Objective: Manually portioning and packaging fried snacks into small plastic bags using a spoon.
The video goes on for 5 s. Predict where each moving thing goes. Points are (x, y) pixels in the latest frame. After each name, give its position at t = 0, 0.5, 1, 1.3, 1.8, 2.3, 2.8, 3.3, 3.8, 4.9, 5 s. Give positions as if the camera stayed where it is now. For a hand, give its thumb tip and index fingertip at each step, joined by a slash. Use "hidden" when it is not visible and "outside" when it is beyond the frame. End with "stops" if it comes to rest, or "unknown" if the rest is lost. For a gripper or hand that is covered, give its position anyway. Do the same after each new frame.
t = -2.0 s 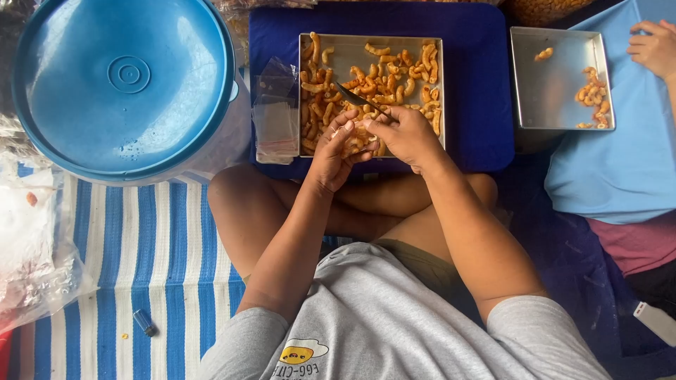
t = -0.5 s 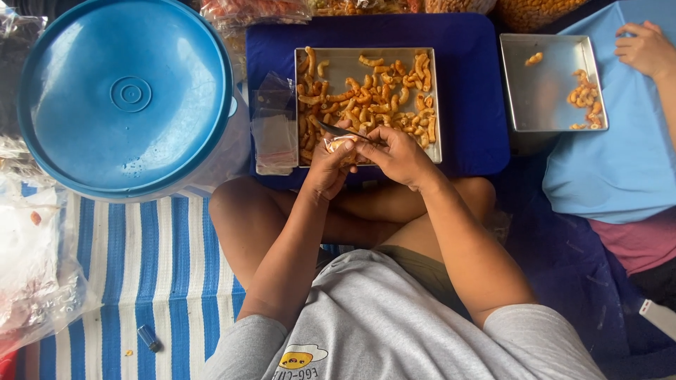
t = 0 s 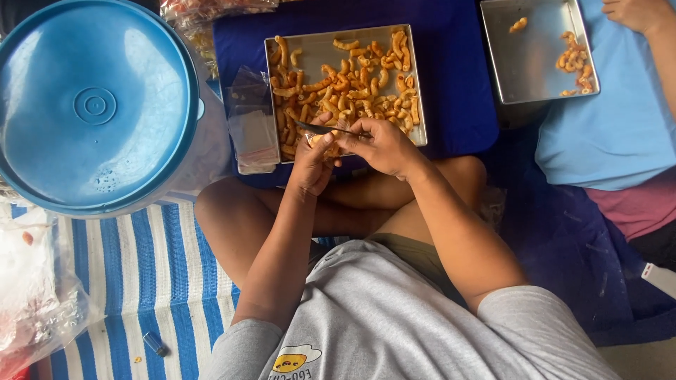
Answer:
metal spoon: (332, 130) (325, 131) (410, 86) (550, 65) (568, 74) (532, 99) (470, 119) (457, 123) (454, 118) (447, 118) (444, 119)
small clear plastic snack bag: (325, 144) (335, 140) (396, 112) (526, 99) (526, 89) (524, 98) (524, 98) (524, 98) (524, 98) hidden hidden
left hand: (331, 133)/(328, 115) (332, 132)/(322, 113) (274, 142)/(280, 129) (236, 158)/(239, 147) (238, 164)/(240, 154) (290, 156)/(283, 139) (299, 150)/(295, 147) (255, 133)/(245, 114) outside (261, 144)/(259, 132) (259, 141)/(257, 131)
right hand: (338, 140)/(346, 144) (342, 135)/(344, 140) (408, 101)/(409, 106) (544, 89)/(541, 95) (546, 94)/(542, 94) (510, 125)/(517, 123) (475, 135)/(480, 125) (469, 140)/(471, 131) (466, 138)/(471, 125) (464, 132)/(463, 123) (463, 132)/(464, 123)

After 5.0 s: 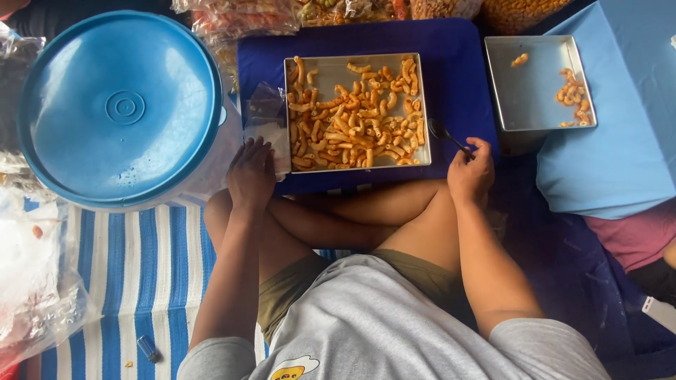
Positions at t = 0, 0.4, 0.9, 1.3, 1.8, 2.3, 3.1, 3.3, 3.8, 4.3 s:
metal spoon: (449, 138) (458, 155) (388, 164) (395, 165) (404, 158) (384, 173) (351, 195) (354, 197) (350, 204) (364, 192)
small clear plastic snack bag: hidden (281, 172) (341, 190) (347, 190) (347, 194) (348, 188) (340, 183) (339, 184) stops
left hand: (271, 150)/(269, 142) (279, 166)/(281, 160) (327, 182)/(336, 183) (338, 190)/(341, 184) (337, 199)/(340, 193) (344, 194)/(340, 194) (349, 197)/(344, 204) (353, 200)/(349, 208) (355, 205)/(351, 210) (334, 190)/(346, 169)
right hand: (467, 151)/(468, 143) (439, 155)/(452, 156) (349, 187)/(377, 189) (356, 187)/(382, 190) (359, 184)/(385, 188) (360, 184)/(386, 190) (361, 195)/(369, 200) (359, 190)/(370, 200) (353, 189)/(368, 201) (351, 187)/(374, 195)

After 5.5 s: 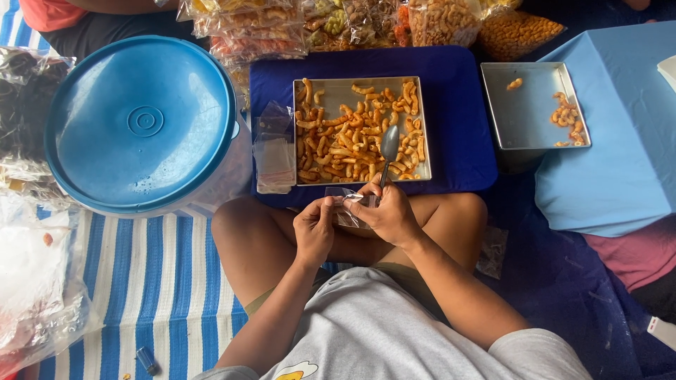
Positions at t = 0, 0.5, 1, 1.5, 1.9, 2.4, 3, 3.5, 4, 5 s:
metal spoon: (387, 160) (374, 165) (367, 157) (376, 147) (394, 135) (420, 137) (406, 142) (371, 152) (357, 151) (365, 157)
small clear plastic snack bag: (344, 206) (345, 211) (350, 197) (343, 196) (301, 187) (287, 200) (309, 171) (326, 156) (335, 159) (343, 163)
left hand: (331, 198)/(343, 201) (331, 195)/(338, 188) (341, 191)/(345, 183) (335, 184)/(335, 182) (282, 176)/(289, 182) (263, 180)/(276, 187) (297, 161)/(298, 163) (318, 140)/(317, 153) (318, 145)/(329, 152) (327, 157)/(334, 160)
right hand: (347, 206)/(378, 200) (343, 203)/(379, 197) (344, 190)/(377, 190) (344, 192)/(370, 187) (414, 147)/(417, 154) (443, 144)/(439, 142) (433, 148)/(426, 148) (399, 150)/(391, 148) (380, 150)/(372, 147) (384, 155)/(372, 154)

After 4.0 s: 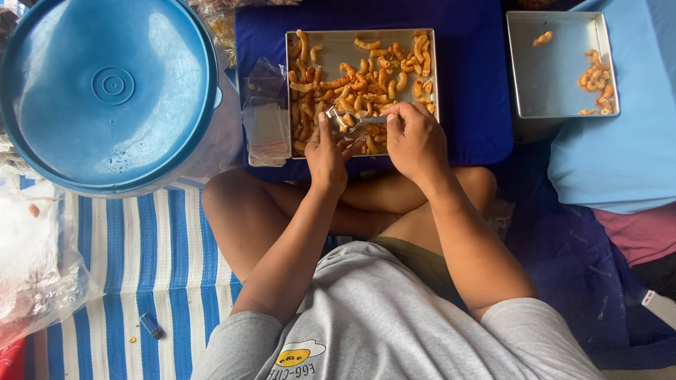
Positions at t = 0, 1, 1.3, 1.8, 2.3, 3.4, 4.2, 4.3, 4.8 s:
metal spoon: (365, 120) (374, 130) (378, 121) (441, 102) (414, 124) (408, 114) (417, 114) (415, 115) (409, 123)
small clear plastic snack bag: (340, 127) (349, 131) (339, 127) (322, 130) (325, 133) (325, 135) stops
left hand: (321, 112)/(334, 118) (332, 124)/(340, 126) (321, 121)/(333, 122) (296, 127)/(308, 127) (300, 130)/(312, 129) (301, 130)/(313, 132) stops
right hand: (392, 120)/(383, 116) (396, 129)/(383, 127) (414, 125)/(402, 121) (468, 110)/(462, 106) (436, 126)/(431, 125) (433, 119)/(430, 117) (445, 118)/(439, 116) (445, 120)/(437, 118) (433, 125)/(430, 124)

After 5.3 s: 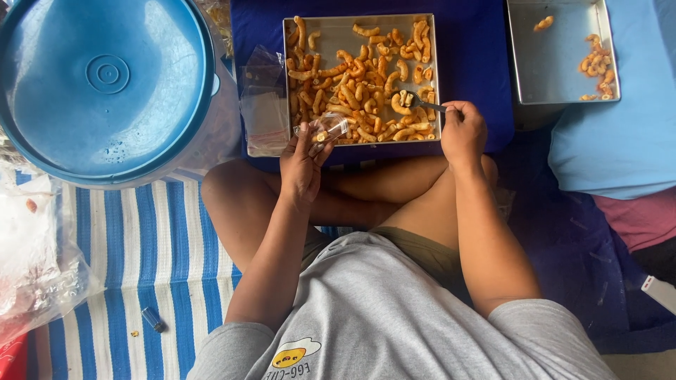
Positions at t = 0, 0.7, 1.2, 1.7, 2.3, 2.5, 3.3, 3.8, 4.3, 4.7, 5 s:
metal spoon: (425, 103) (396, 110) (371, 115) (435, 87) (410, 104) (412, 99) (382, 92) (413, 63) (407, 72) (434, 75) (425, 78)
small clear plastic snack bag: (327, 130) (338, 129) (341, 129) (313, 118) (321, 117) (328, 119) (342, 117) (308, 118) (312, 120) (315, 122) (326, 122)
left hand: (304, 124)/(315, 126) (315, 122)/(324, 124) (325, 122)/(337, 124) (290, 124)/(302, 119) (296, 123)/(305, 119) (304, 122)/(315, 119) (317, 119)/(333, 121) (286, 127)/(300, 122) (290, 129)/(303, 124) (292, 130)/(308, 126) (300, 128)/(316, 126)
right hand: (449, 112)/(441, 110) (426, 109)/(418, 107) (394, 111)/(384, 109) (462, 90)/(456, 90) (442, 106)/(435, 104) (448, 101)/(441, 99) (419, 93)/(405, 89) (442, 65)/(436, 66) (441, 78)/(430, 76) (468, 83)/(457, 81) (462, 84)/(453, 81)

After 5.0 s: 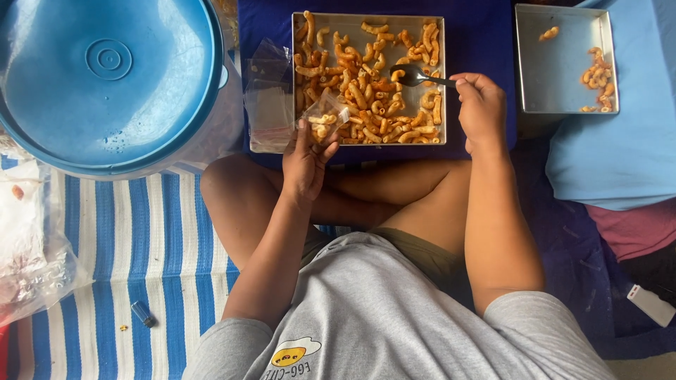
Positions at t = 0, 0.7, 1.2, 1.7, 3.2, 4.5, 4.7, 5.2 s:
metal spoon: (425, 78) (400, 74) (417, 104) (423, 91) (409, 70) (400, 46) (399, 71) (413, 67)
small clear plastic snack bag: (324, 118) (329, 109) (309, 107) (323, 114) (313, 101) (301, 111) (297, 110) (309, 109)
left hand: (298, 124)/(314, 122) (303, 117)/(320, 115) (286, 119)/(302, 114) (298, 121)/(311, 116) (291, 111)/(309, 101) (279, 117)/(293, 110) (273, 120)/(286, 113) (284, 118)/(299, 110)
right hand: (461, 85)/(452, 81) (444, 77)/(429, 73) (440, 106)/(434, 105) (455, 99)/(448, 96) (438, 76)/(433, 74) (433, 45)/(425, 43) (431, 66)/(422, 66) (453, 69)/(440, 69)

